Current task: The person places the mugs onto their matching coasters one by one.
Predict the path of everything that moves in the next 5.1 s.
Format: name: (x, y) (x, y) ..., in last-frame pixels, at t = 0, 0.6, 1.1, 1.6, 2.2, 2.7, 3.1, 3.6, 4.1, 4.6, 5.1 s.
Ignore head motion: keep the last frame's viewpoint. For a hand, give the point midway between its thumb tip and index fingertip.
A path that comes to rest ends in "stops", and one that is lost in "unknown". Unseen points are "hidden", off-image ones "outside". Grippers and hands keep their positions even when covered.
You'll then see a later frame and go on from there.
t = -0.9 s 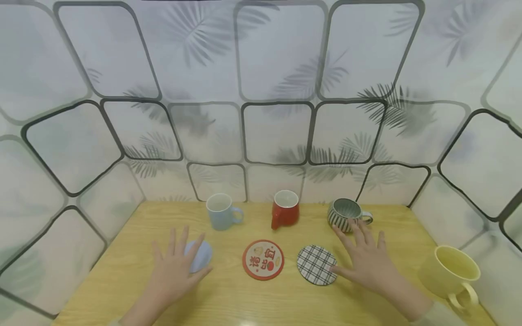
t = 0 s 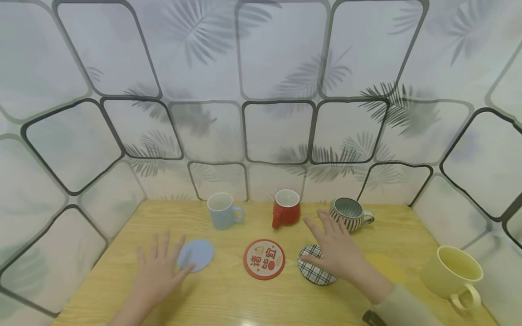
left hand: (192, 250) (185, 252) (181, 253) (181, 255) (186, 256) stops
right hand: (303, 236) (288, 235) (277, 233) (272, 229) (262, 225) (255, 222) (252, 220) (247, 219) (242, 219) (240, 220) (239, 214)

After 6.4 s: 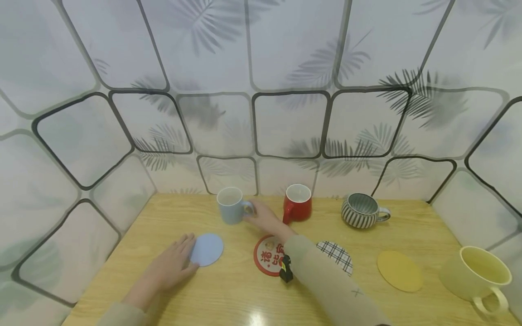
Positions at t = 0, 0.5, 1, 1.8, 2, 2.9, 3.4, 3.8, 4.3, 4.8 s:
right hand: (244, 210) (245, 209) (244, 214) (241, 222) (241, 222) (242, 222) (242, 220) (240, 219) (234, 221) (228, 226)

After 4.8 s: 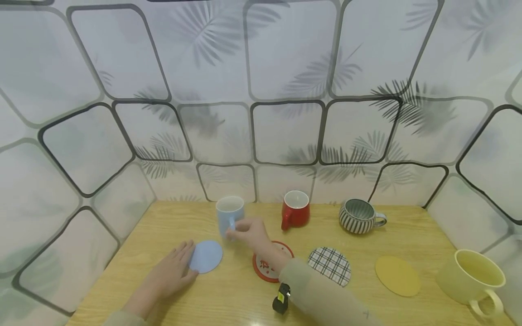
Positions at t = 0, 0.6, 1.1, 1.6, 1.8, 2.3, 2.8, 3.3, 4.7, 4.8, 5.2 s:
light blue mug: (231, 216) (227, 222) (218, 229) (214, 235) (212, 236) (208, 240) (205, 241) (203, 244) stops
right hand: (228, 231) (220, 239) (212, 248) (206, 254) (204, 257) (201, 259) (199, 261) (194, 268) (188, 269) stops

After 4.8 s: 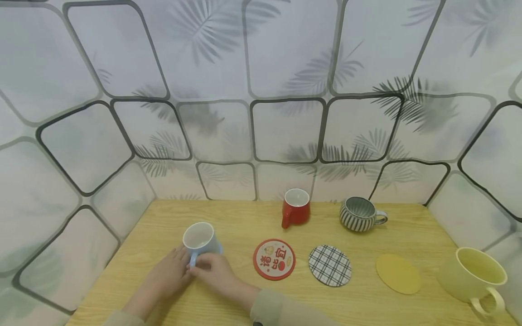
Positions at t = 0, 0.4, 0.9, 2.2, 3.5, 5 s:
left hand: (194, 257) (195, 257) (196, 256) (186, 248) (196, 241) (230, 255)
right hand: (188, 268) (189, 269) (190, 267) (207, 253) (245, 221) (280, 210)

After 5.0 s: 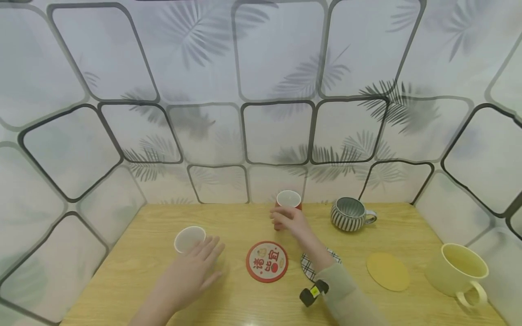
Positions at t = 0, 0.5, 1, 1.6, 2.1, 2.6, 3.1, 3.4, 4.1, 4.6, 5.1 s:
left hand: (223, 258) (230, 263) (235, 267) (239, 269) (243, 268) (246, 263) (251, 260) stops
right hand: (272, 212) (280, 215) (284, 218) (287, 220) (285, 220) (283, 220) (281, 220) (278, 221) (275, 219) stops

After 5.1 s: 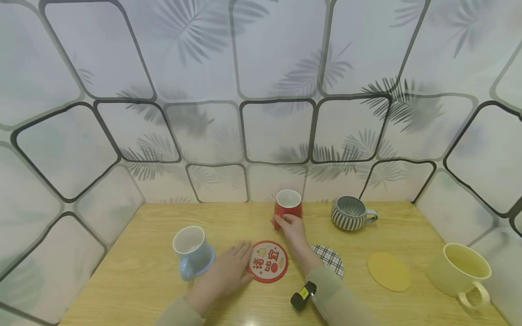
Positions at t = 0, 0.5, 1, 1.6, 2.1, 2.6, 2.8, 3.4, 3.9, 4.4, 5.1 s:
red mug: (288, 207) (287, 208) (287, 207) (286, 209) (285, 209) (284, 210) (285, 211) (282, 216) (281, 220) (277, 225) (273, 236)
right hand: (274, 217) (277, 218) (276, 216) (278, 216) (278, 218) (278, 220) (278, 222) (277, 228) (276, 233) (273, 240) (267, 252)

